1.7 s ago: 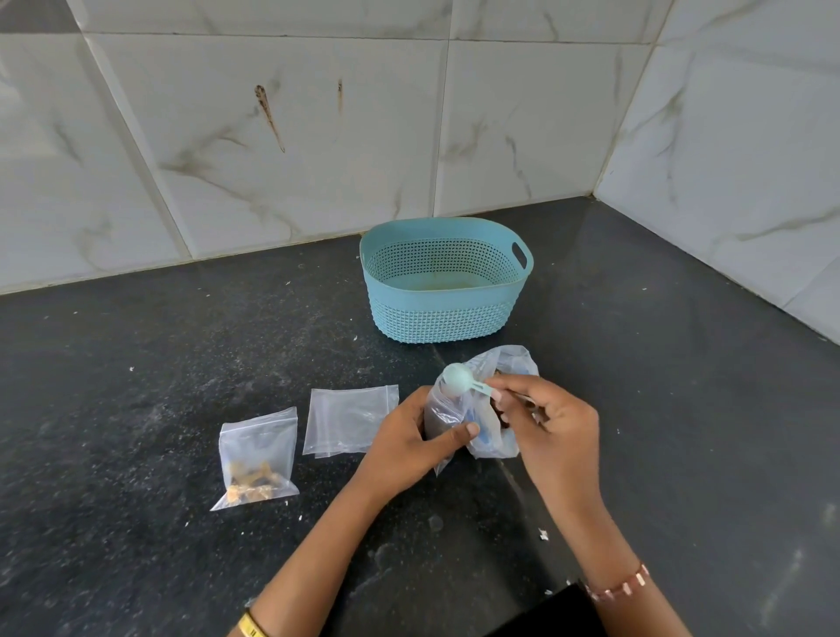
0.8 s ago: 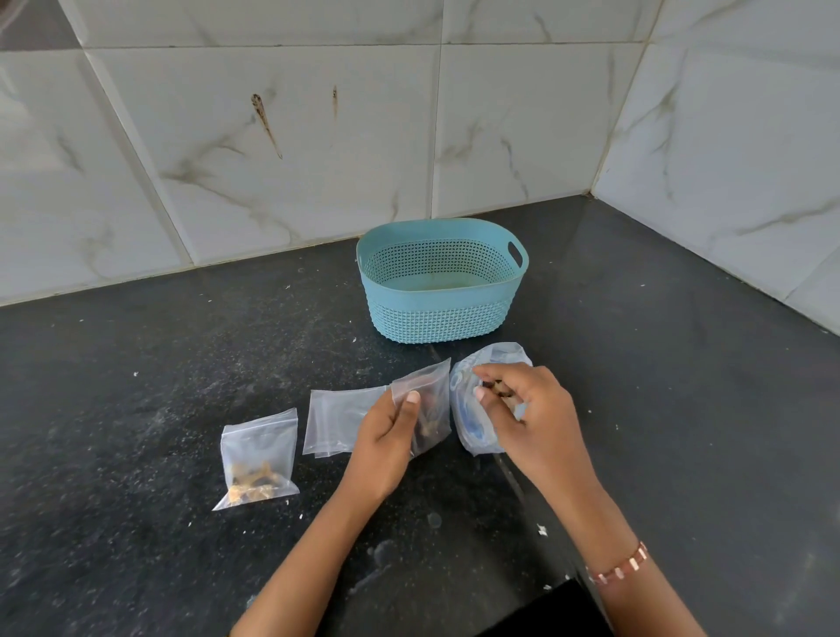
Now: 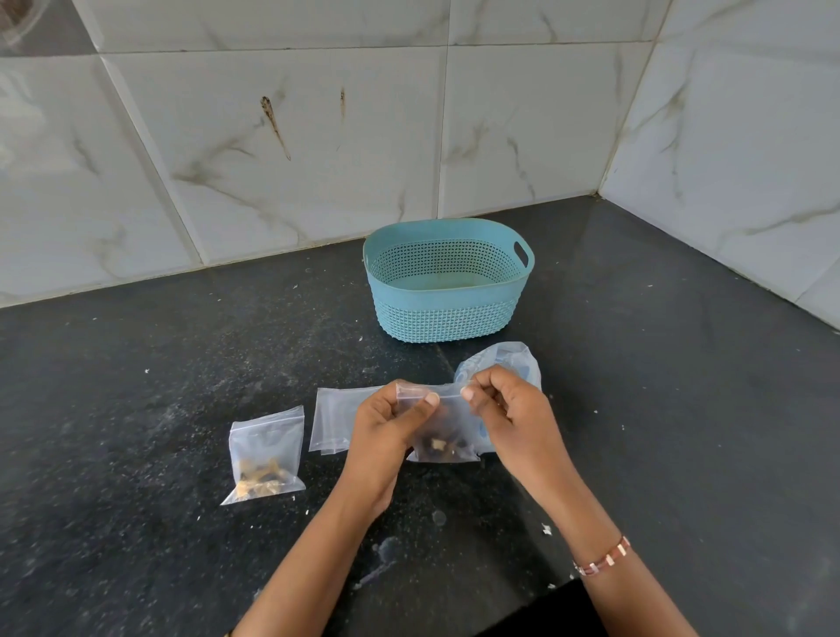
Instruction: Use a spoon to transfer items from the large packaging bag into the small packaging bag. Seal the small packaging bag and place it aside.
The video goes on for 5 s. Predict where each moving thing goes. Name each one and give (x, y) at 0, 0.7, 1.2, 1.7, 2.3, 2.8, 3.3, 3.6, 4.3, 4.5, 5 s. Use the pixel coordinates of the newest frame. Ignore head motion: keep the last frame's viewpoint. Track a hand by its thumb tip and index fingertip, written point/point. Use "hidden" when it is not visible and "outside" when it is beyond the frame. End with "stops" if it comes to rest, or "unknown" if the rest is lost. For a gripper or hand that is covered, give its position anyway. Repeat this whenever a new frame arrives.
small clear zip bag: (442, 423) (448, 425) (445, 426) (433, 446) (307, 502) (258, 512) (259, 483) stops
small clear zip bag: (343, 418) (343, 418) (343, 418) (343, 418) (343, 418) (343, 418) (343, 418) (356, 417) (364, 409) (373, 394) (372, 438)
left hand: (438, 398)/(439, 400) (431, 398)/(448, 405) (420, 397)/(428, 402) (408, 417)/(413, 424) (283, 463)/(303, 471) (223, 466)/(251, 474) (214, 408)/(217, 390) (282, 388)/(292, 375) (362, 398)/(372, 390) (356, 404)/(369, 392) (373, 422)/(369, 423)
right hand: (463, 389)/(465, 398) (459, 398)/(462, 400) (470, 397)/(467, 397) (446, 414)/(445, 416) (327, 452)/(318, 464) (278, 453)/(278, 460) (335, 396)/(336, 393) (379, 407)/(400, 369) (366, 400)/(362, 398) (362, 410)/(349, 401) (372, 445)/(380, 429)

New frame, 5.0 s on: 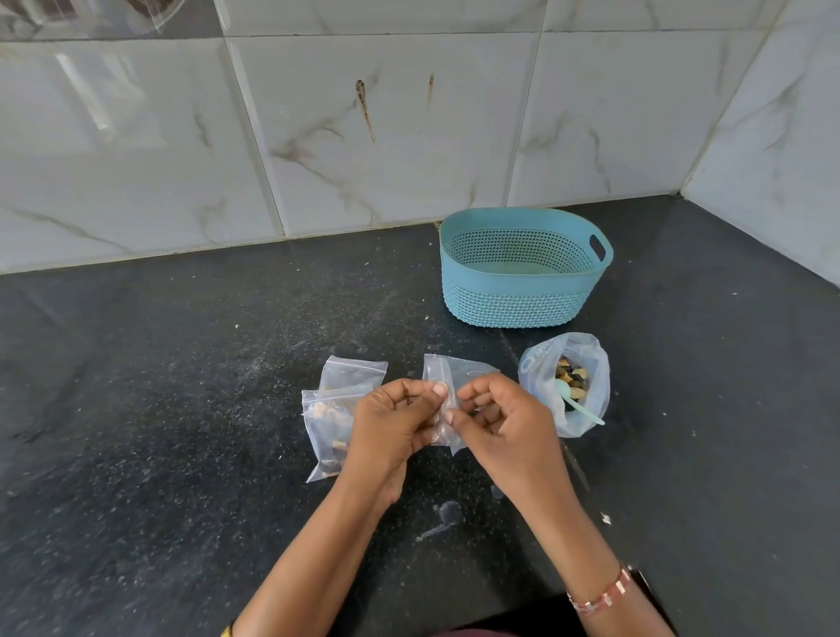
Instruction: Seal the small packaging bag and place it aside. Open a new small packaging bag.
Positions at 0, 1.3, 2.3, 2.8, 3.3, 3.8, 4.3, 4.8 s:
small clear zip bag: (451, 402) (474, 395) (488, 399) (491, 400) (501, 401) (497, 402) (486, 405) (486, 416)
left hand: (447, 390)/(444, 391) (486, 399)/(485, 406) (486, 403)/(467, 416) (474, 413)/(472, 392) (491, 412)/(511, 374) (536, 437)/(515, 373) (516, 428)/(492, 373) (513, 435)/(496, 379)
right hand: (445, 411)/(455, 397) (479, 409)/(477, 411) (496, 401)/(493, 395) (510, 393)/(508, 391) (525, 393)/(525, 392) (507, 388)/(514, 384) (550, 371)/(556, 365) (559, 395)/(559, 387)

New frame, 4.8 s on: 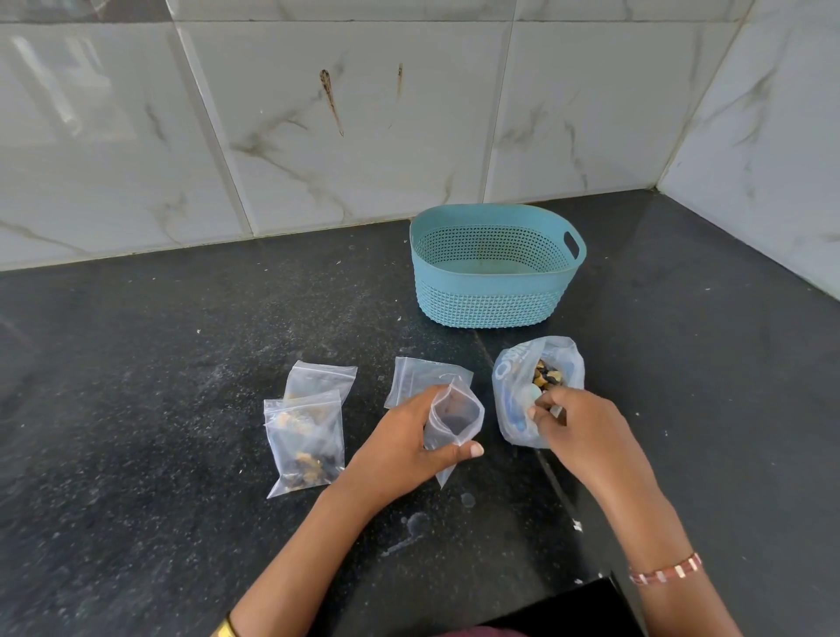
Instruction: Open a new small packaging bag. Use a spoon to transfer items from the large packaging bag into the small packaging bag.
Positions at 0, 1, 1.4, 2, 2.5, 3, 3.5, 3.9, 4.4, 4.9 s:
light blue plastic spoon: (535, 401) (540, 389) (535, 387) (534, 399) (545, 403) (549, 399) (553, 395) (559, 386) (560, 371) (492, 393)
small clear zip bag: (453, 424) (478, 435) (481, 433) (488, 430) (502, 427) (507, 425) (490, 422) (486, 420) (474, 406) (469, 406)
large plastic bag of dried fruit: (538, 390) (538, 390) (533, 382) (530, 382) (542, 383) (541, 381) (541, 382) (533, 380) (526, 376) (526, 376)
left hand: (482, 443)/(466, 384) (510, 437)/(513, 411) (511, 429)/(519, 407) (517, 430)/(515, 403) (532, 425)/(533, 402) (531, 425)/(531, 404) (518, 425)/(514, 404) (512, 421)/(501, 400) (499, 413)/(493, 388) (495, 409)/(489, 383)
right hand: (530, 399)/(531, 389) (543, 395)/(538, 392) (539, 396)/(537, 391) (538, 389)/(531, 381) (560, 400)/(544, 390) (552, 404)/(551, 401) (564, 399)/(555, 398) (579, 395)/(559, 398) (588, 384)/(568, 386) (513, 413)/(496, 396)

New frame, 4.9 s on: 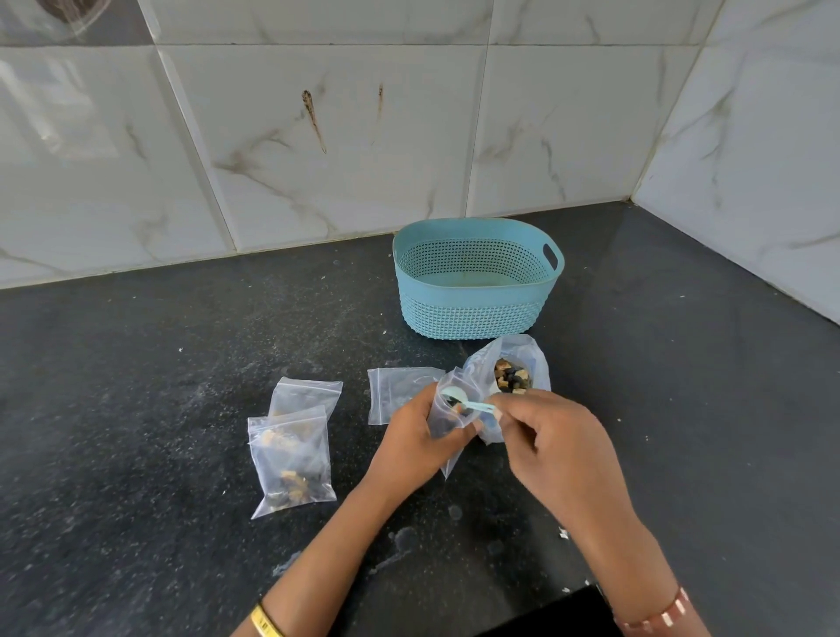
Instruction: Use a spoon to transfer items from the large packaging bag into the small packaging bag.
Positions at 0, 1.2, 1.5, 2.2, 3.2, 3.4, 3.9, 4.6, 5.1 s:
light blue plastic spoon: (475, 405) (505, 377) (512, 383) (520, 380) (512, 408) (519, 408) (519, 413) (522, 411) (540, 402)
small clear zip bag: (454, 418) (471, 438) (481, 441) (465, 425) (446, 416) (452, 414) (448, 413) (457, 411) (456, 415)
left hand: (479, 420)/(473, 394) (497, 431)/(495, 420) (510, 435)/(505, 421) (492, 419)/(486, 404) (469, 408)/(470, 395) (478, 407)/(478, 393) (473, 406)/(475, 391) (481, 404)/(480, 395) (479, 412)/(478, 394)
right hand: (496, 424)/(480, 407) (518, 418)/(518, 411) (527, 415)/(523, 412) (537, 395)/(527, 397) (532, 404)/(514, 399) (538, 410)/(523, 408) (540, 421)/(528, 417) (540, 417)/(524, 416) (559, 415)/(544, 409)

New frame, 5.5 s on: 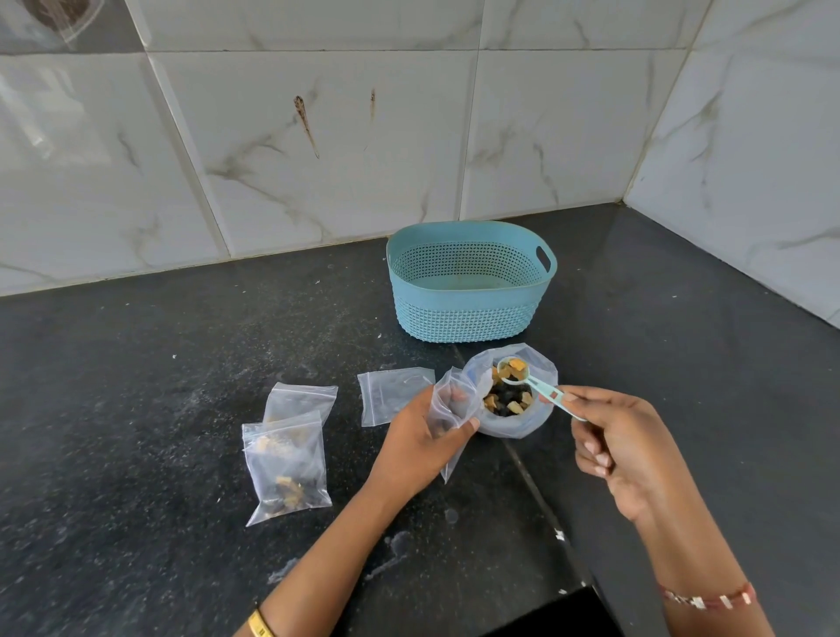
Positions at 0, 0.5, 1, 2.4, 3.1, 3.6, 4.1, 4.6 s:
light blue plastic spoon: (541, 386) (470, 386) (535, 376) (516, 418) (520, 422) (523, 412) (538, 403) (488, 392)
small clear zip bag: (454, 418) (452, 420) (450, 415) (442, 398) (446, 391) (444, 404) (449, 409) (448, 411)
left hand: (475, 415)/(469, 395) (477, 412)/(472, 398) (473, 410)/(471, 395) (464, 393)/(466, 375) (469, 383)/(475, 366) (467, 398)/(468, 382) (472, 407)/(466, 383) (472, 409)/(465, 389)
right hand: (565, 402)/(546, 395) (511, 416)/(491, 399) (561, 388)/(552, 370) (533, 423)/(521, 424) (533, 425)/(517, 429) (543, 420)/(529, 418) (562, 412)/(545, 411) (518, 396)/(498, 384)

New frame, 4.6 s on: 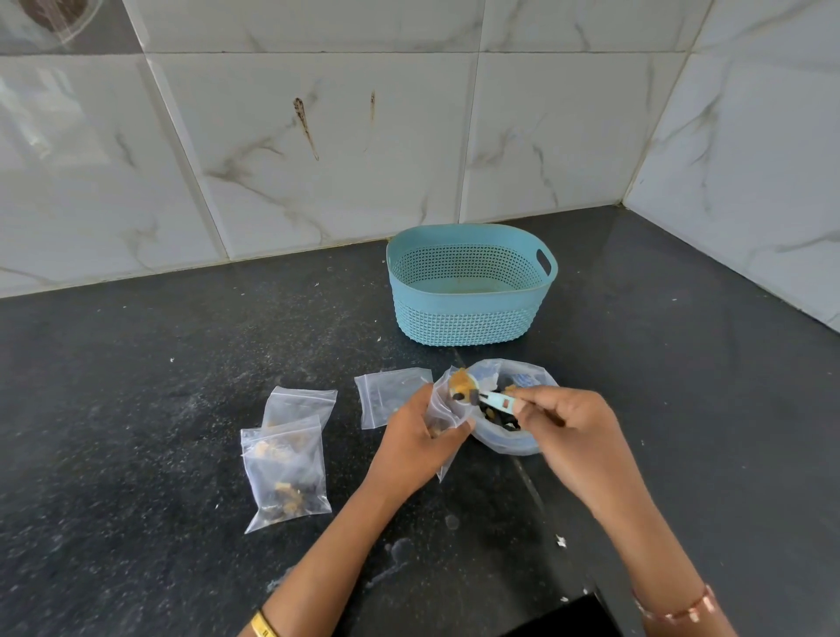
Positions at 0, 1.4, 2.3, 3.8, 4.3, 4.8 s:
light blue plastic spoon: (490, 398) (524, 378) hidden (508, 405) stops
small clear zip bag: (449, 416) (446, 419) (444, 430) (486, 477) (485, 477) (474, 454)
left hand: (473, 414)/(465, 394) (470, 422)/(462, 399) (470, 450)/(463, 421) (478, 441)/(486, 444) (488, 443)/(492, 440) (462, 424)/(471, 428)
right hand: (519, 402)/(499, 390) (551, 390)/(536, 373) (454, 443)/(449, 431) (506, 450)/(510, 452) (498, 445)/(495, 446) (478, 424)/(476, 421)

